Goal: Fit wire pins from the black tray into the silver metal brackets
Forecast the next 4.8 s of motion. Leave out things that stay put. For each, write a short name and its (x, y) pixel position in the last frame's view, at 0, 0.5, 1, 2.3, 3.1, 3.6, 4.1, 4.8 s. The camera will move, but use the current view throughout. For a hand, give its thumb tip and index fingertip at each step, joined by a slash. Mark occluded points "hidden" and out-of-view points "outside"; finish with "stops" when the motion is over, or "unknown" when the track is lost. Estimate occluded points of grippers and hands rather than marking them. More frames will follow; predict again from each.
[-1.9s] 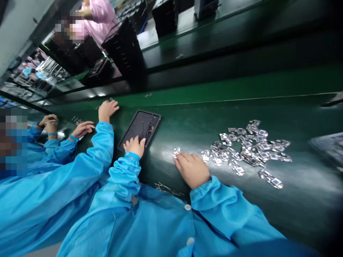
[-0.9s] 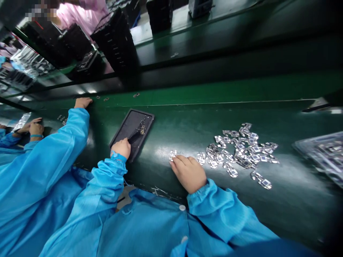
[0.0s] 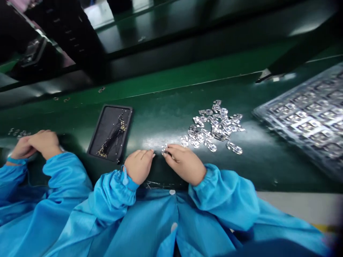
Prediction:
silver metal bracket: (165, 150) (165, 149) (165, 149) (166, 147) (167, 146) (157, 60) stops
silver metal bracket: hidden hidden hidden hidden hidden (182, 135) (174, 138) (169, 152)
cream pointed pressing tool: hidden hidden (178, 153) (172, 146) hidden hidden hidden hidden
left hand: (151, 155)/(153, 151) (162, 166)/(166, 160) (161, 152)/(162, 150) (161, 151)/(162, 150) (159, 143)/(157, 145) (115, 132)/(110, 132) (112, 133)/(111, 131) (150, 154)/(152, 152)
right hand: (165, 155)/(162, 151) (167, 164)/(163, 170) (180, 136)/(177, 136) (177, 142)/(175, 138) (166, 135)/(164, 131) (182, 141)/(180, 139) (177, 146)/(173, 144) (170, 149)/(167, 151)

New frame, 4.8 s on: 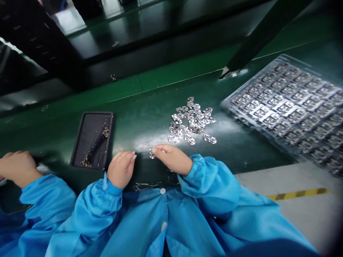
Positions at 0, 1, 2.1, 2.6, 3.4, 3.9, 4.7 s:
silver metal bracket: (152, 153) (151, 151) (149, 149) (148, 149) (147, 150) (130, 108) (120, 96)
left hand: (134, 157)/(136, 155) (148, 155)/(148, 154) (147, 155)/(148, 153) (147, 156)/(148, 153) (146, 156)/(148, 154) (124, 125)/(121, 120) (110, 145)/(111, 141)
right hand: (152, 149)/(150, 152) (167, 142)/(164, 138) (162, 145)/(160, 142) (161, 146)/(159, 143) (150, 149)/(148, 149) (166, 134)/(164, 133) (151, 151)/(153, 154)

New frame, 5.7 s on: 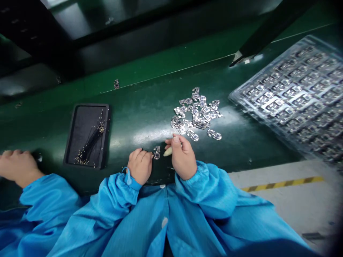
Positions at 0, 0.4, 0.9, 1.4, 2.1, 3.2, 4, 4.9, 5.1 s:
silver metal bracket: (156, 152) (156, 152) (156, 152) (160, 153) (160, 153) (81, 96) stops
silver metal bracket: hidden hidden hidden hidden hidden (175, 120) hidden (163, 146) (163, 146)
cream pointed pressing tool: (168, 151) (164, 150) (160, 151) (163, 148) (162, 150) hidden hidden (171, 144) (169, 145)
left hand: (151, 157)/(152, 154) (152, 156)/(153, 153) (151, 157)/(152, 153) (152, 156)/(152, 154) (152, 156)/(153, 154) (100, 136)/(97, 133) (127, 153)/(129, 152) (156, 149)/(157, 148) (156, 148)/(157, 148)
right hand: (172, 140)/(169, 137) (170, 147)/(170, 140) (162, 148)/(158, 146) (168, 143)/(165, 139) (167, 146)/(164, 141) (175, 123)/(175, 128) (145, 152)/(143, 150) (179, 137)/(176, 132) (176, 140)/(175, 134)

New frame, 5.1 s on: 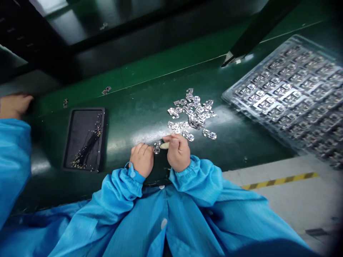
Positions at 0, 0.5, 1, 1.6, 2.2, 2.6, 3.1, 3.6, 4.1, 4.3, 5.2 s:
silver metal bracket: (157, 148) (144, 120) (127, 86) (66, 104) stops
silver metal bracket: hidden hidden hidden hidden (151, 164) (154, 161) (155, 158) (154, 158) (154, 159) (153, 159) (136, 120)
cream pointed pressing tool: (165, 146) hidden hidden hidden hidden hidden (173, 179) (164, 157) (162, 157) (162, 157) hidden
left hand: (153, 150)/(153, 150) (152, 151)/(153, 149) (122, 113)/(116, 106) (92, 143)/(93, 143) (99, 149)/(101, 145) (122, 158)/(126, 155) (151, 164)/(152, 162) (149, 160)/(150, 158) (149, 160)/(150, 158) (149, 160)/(150, 158) (129, 129)/(126, 121)
right hand: (171, 141)/(170, 135) (154, 144)/(152, 145) (169, 112)/(168, 105) (157, 146)/(152, 143) (149, 158)/(147, 156) (147, 146)/(145, 144) (156, 157)/(157, 162) (171, 152)/(168, 146) (167, 155)/(165, 148) (167, 155)/(165, 148) (173, 129)/(169, 125)

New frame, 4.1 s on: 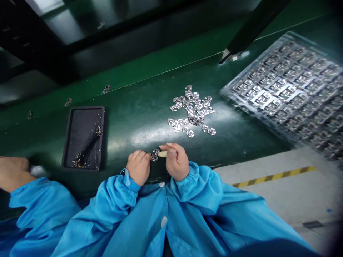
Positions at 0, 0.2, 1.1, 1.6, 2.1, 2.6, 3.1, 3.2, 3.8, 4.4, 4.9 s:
silver metal bracket: (155, 155) (155, 155) (138, 115) (98, 86) stops
silver metal bracket: hidden hidden hidden hidden (157, 158) (150, 157) (157, 154) (157, 154) (158, 151) (132, 113) (107, 76)
cream pointed pressing tool: (163, 153) (163, 153) hidden hidden hidden hidden (174, 166) (171, 156) (165, 149) hidden hidden
left hand: (149, 157)/(151, 156) (150, 157)/(151, 156) (129, 127)/(126, 119) (104, 139)/(99, 134) (109, 125)/(109, 124) (153, 161)/(154, 156) (152, 157)/(154, 155) (152, 156)/(154, 154) (153, 155)/(153, 153) (151, 154)/(152, 153) (104, 130)/(96, 123)
right hand: (168, 151)/(166, 144) (168, 151)/(166, 144) (173, 125)/(169, 122) (169, 126)/(166, 123) (154, 152)/(160, 153) (156, 159)/(153, 157) (165, 145)/(164, 142) (171, 140)/(169, 136) (171, 146)/(169, 138) (155, 141)/(152, 143) (180, 111)/(173, 105)

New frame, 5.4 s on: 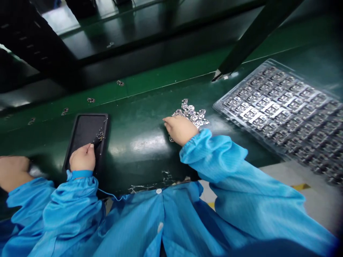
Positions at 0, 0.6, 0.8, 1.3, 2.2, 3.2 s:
silver metal bracket: hidden hidden hidden (155, 164) hidden (117, 95)
left hand: (92, 146)/(93, 145) (136, 164)/(140, 160) (143, 169)/(147, 164) (150, 166)/(152, 164) (150, 168)/(151, 164) (96, 147)/(93, 145)
right hand: (166, 125)/(162, 123) (147, 162)/(144, 158) (149, 166)/(146, 172) (171, 150)/(166, 150) (151, 166)/(150, 166) (169, 145)/(166, 144)

